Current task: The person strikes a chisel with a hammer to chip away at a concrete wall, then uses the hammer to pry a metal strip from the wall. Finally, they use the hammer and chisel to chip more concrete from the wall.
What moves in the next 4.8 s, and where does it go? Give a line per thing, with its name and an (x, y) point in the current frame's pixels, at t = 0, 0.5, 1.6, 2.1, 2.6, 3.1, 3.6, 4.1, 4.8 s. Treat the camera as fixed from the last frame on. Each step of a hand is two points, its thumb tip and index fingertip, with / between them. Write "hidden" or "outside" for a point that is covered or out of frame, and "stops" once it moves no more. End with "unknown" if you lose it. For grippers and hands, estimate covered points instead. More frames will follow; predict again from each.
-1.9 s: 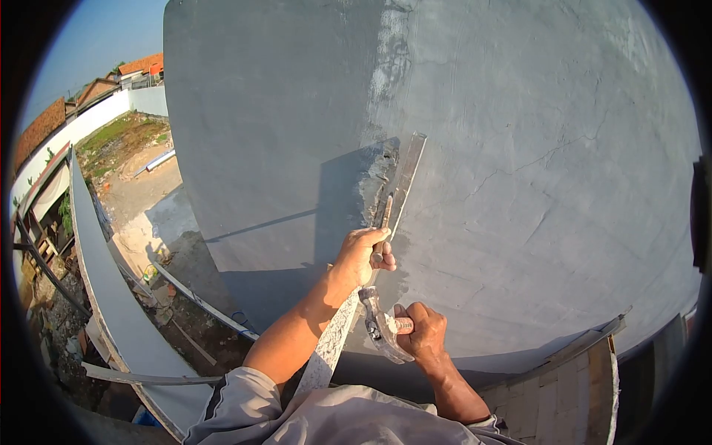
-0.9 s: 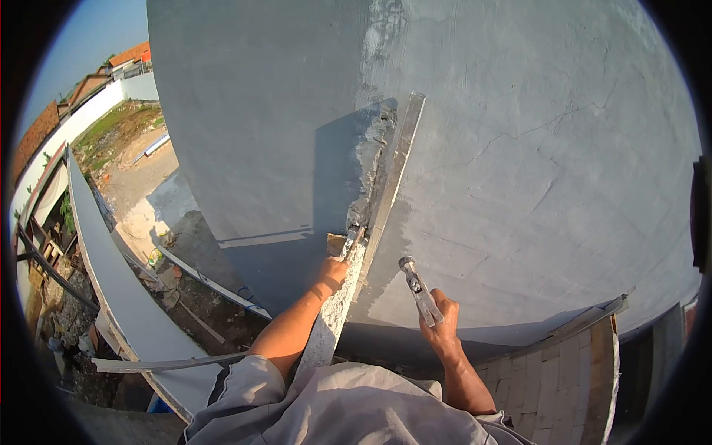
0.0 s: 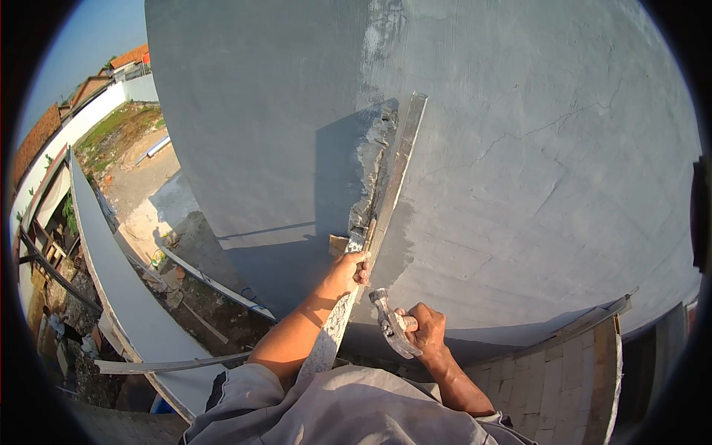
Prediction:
claw hammer: (397, 324) (379, 314) (427, 238) (421, 213) (400, 206) (395, 211) (364, 249) (347, 220) (349, 219)
steel chisel: (366, 245) (358, 244) (370, 179) (369, 184) (361, 185) (359, 197) (315, 316) (313, 331) (312, 331)
left hand: (364, 253)/(369, 256) (356, 247)/(360, 254) (377, 187)/(372, 179) (378, 191)/(373, 183) (373, 191)/(370, 184) (360, 199)/(357, 191) (319, 313)/(317, 313) (319, 331)/(315, 329) (316, 333)/(312, 328)
right hand: (396, 316)/(411, 321) (384, 315)/(397, 312) (415, 260)/(419, 247) (409, 223)/(422, 224) (409, 229)/(420, 233) (404, 234)/(415, 239) (377, 268)/(386, 262) (354, 237)/(369, 236) (356, 234)/(372, 236)

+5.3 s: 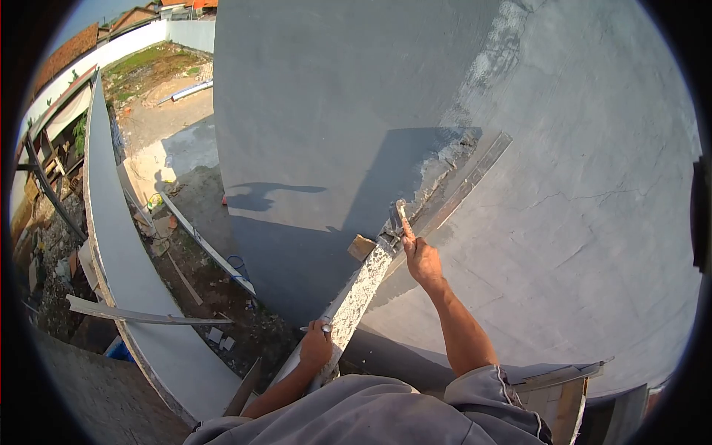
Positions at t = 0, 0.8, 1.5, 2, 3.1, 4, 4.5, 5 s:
claw hammer: (404, 221) (389, 228) (396, 220) (422, 210) (418, 198) (431, 187) (430, 185) (432, 177)
right hand: (403, 241)/(416, 248) (398, 243)/(413, 244) (403, 237)/(418, 241) (420, 223)/(427, 232) (419, 216)/(427, 226) (435, 200)/(443, 210) (430, 203)/(441, 215) (434, 198)/(446, 204)

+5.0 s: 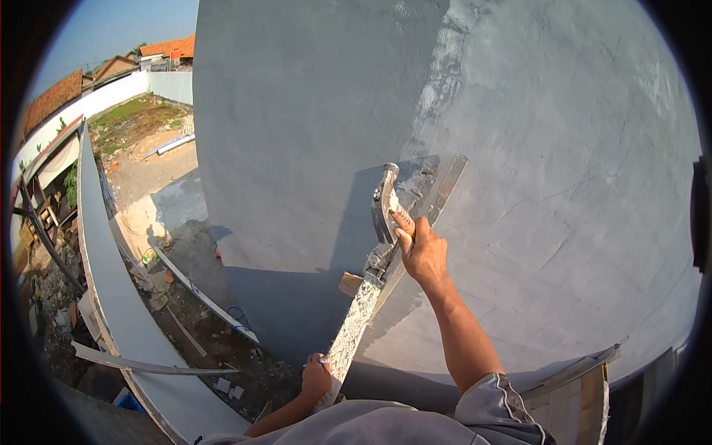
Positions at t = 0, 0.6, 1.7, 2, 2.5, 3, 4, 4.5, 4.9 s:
claw hammer: (394, 209) (399, 210) (551, 216) (550, 218) (455, 229) (466, 182) (538, 73) (479, 106) (490, 86)
steel chisel: (322, 360) (320, 361) (394, 179) (411, 172) (416, 178) (410, 166) (434, 128) (434, 138) (430, 131)
left hand: (327, 362)/(321, 358) (326, 361)/(320, 355) (407, 177)/(408, 177) (426, 176)/(427, 171) (430, 184)/(431, 174) (430, 172)/(425, 172) (450, 132)/(439, 137) (451, 120)/(443, 122) (446, 110)/(438, 115)
right hand: (396, 228)/(411, 231) (400, 229)/(410, 239) (535, 240)/(525, 243) (541, 242)/(532, 251) (463, 254)/(488, 248) (477, 216)/(497, 221) (508, 105)/(510, 114) (486, 132)/(504, 146) (498, 106)/(511, 125)

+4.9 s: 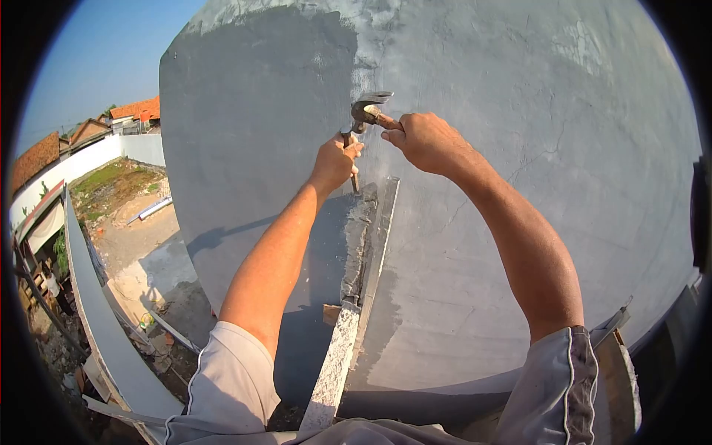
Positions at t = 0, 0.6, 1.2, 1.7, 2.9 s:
claw hammer: (378, 116) (397, 69) (436, 135) (384, 169) (408, 63)
steel chisel: (352, 165) (340, 193) (356, 186) (357, 185) (356, 166)
left hand: (360, 144)/(356, 149) (349, 179)/(345, 185) (364, 186)/(363, 189) (366, 175)/(364, 178) (362, 152)/(360, 157)
right hand: (387, 131)/(407, 141) (394, 94)/(414, 111) (411, 174)/(419, 166) (395, 187)/(415, 195) (401, 90)/(410, 107)

